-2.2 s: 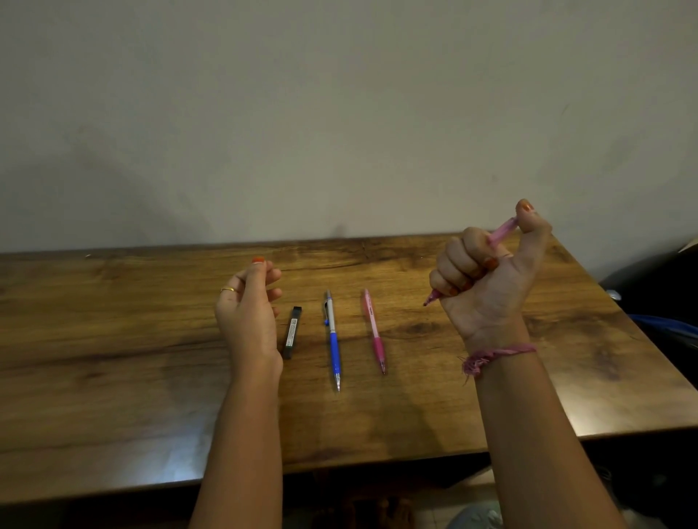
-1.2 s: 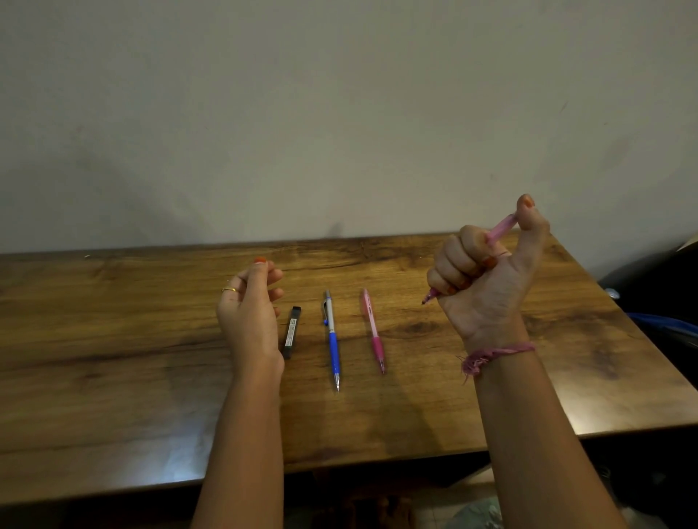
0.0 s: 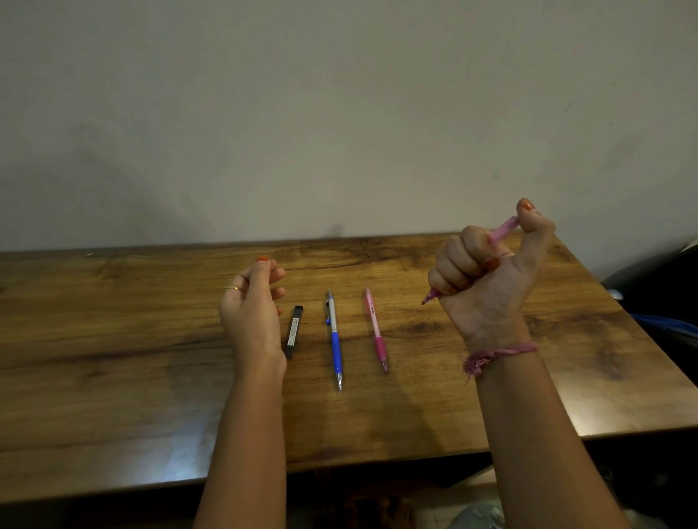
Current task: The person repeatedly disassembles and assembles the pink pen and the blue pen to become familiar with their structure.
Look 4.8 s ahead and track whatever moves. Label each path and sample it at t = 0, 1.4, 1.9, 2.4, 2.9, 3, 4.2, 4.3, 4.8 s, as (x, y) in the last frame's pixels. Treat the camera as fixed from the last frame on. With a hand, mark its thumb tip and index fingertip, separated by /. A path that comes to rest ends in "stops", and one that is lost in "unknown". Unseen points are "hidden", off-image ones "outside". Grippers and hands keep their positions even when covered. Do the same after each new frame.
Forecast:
light pink translucent pen: (498, 233) (504, 231) (514, 233) (519, 231) (524, 229) (522, 231) (498, 231) stops
right hand: (521, 203)/(494, 263) (533, 202)/(499, 263) (546, 206)/(505, 265) (548, 205)/(513, 264) (555, 203)/(514, 262) (553, 204)/(514, 263) (523, 204)/(491, 263) stops

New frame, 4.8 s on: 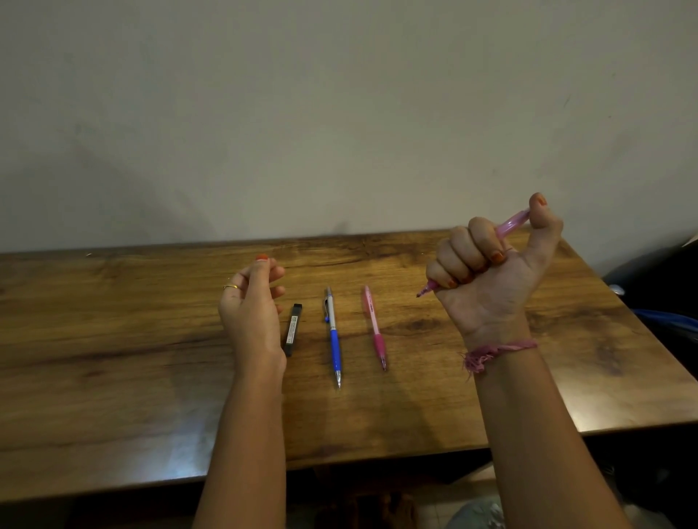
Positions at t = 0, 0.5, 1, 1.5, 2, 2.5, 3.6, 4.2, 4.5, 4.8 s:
right hand: (532, 201)/(498, 262) (538, 201)/(502, 262) (539, 202)/(503, 262) (538, 201)/(503, 261) (542, 202)/(506, 262) (534, 205)/(501, 264) (546, 196)/(507, 260) (549, 198)/(508, 260) (543, 199)/(508, 260) (540, 205)/(504, 267)

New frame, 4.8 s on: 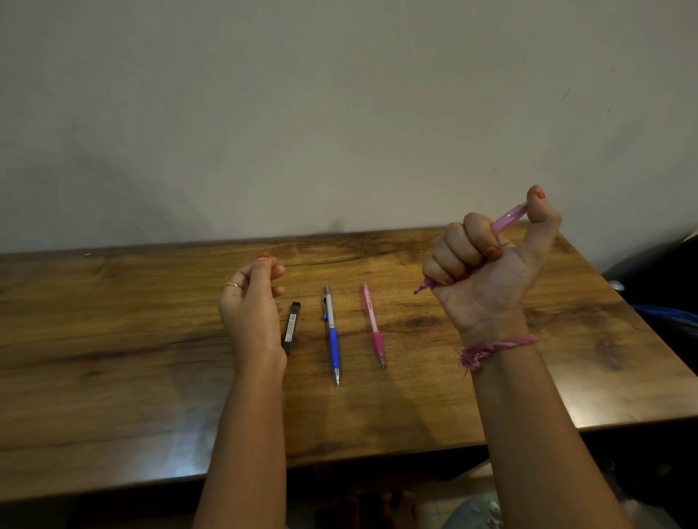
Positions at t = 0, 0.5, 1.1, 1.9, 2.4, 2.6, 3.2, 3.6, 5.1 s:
light pink translucent pen: (502, 222) (496, 222) (502, 220) (500, 220) (493, 221) stops
right hand: (531, 195)/(496, 256) (526, 195)/(489, 257) (532, 193)/(492, 253) (529, 194)/(492, 253) (522, 192)/(488, 255) (522, 191)/(486, 253) (515, 194)/(480, 255) (515, 191)/(483, 253) (517, 192)/(487, 254)

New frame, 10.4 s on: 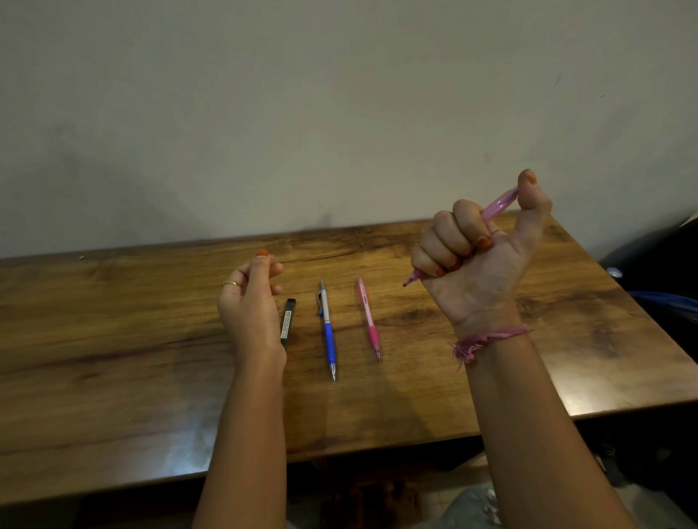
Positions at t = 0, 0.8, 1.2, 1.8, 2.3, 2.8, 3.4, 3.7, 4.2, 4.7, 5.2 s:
light pink translucent pen: (492, 209) (494, 208) (490, 208) (505, 210) (502, 211) (507, 210) (501, 211) (497, 211) stops
right hand: (521, 178)/(484, 243) (521, 180)/(487, 245) (522, 178)/(483, 244) (536, 184)/(494, 243) (532, 185)/(492, 243) (537, 186)/(490, 245) (529, 184)/(487, 245) (525, 185)/(485, 244) (531, 182)/(485, 245) (522, 184)/(484, 244) (525, 179)/(483, 242)

